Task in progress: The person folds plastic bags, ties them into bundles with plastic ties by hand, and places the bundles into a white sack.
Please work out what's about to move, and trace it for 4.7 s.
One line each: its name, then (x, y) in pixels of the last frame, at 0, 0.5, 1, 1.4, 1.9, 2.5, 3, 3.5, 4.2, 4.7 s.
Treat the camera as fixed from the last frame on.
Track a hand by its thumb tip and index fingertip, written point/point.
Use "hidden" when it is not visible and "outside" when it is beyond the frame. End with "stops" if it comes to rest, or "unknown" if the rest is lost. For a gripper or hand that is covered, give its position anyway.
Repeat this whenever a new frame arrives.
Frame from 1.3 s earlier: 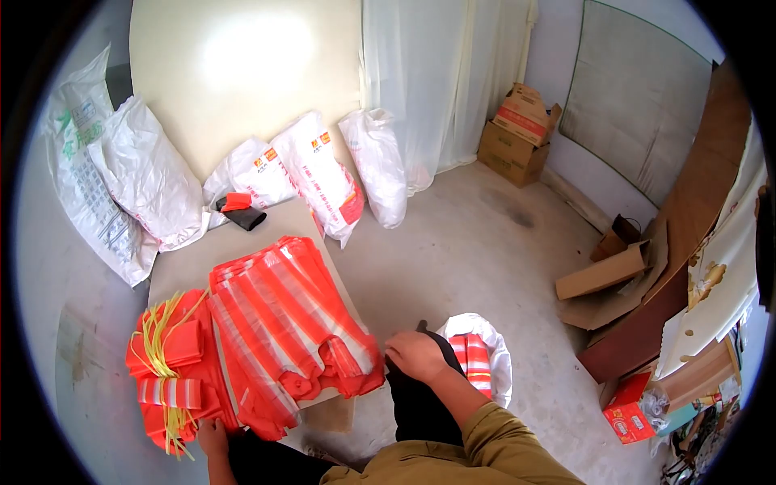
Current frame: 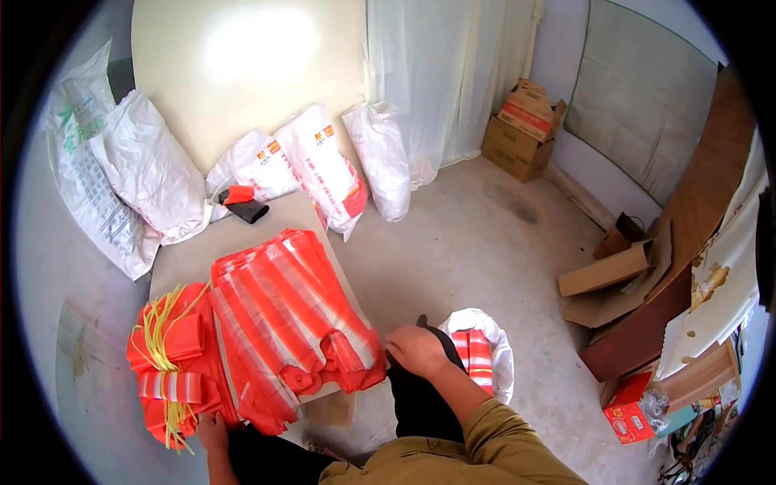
right hand: (390, 346)/(391, 342) (390, 346)/(391, 343) (394, 346)/(396, 342) (398, 344)/(398, 341) (402, 344)/(402, 340) (398, 356)/(399, 352) (409, 340)/(411, 339) (386, 344)/(391, 344) stops

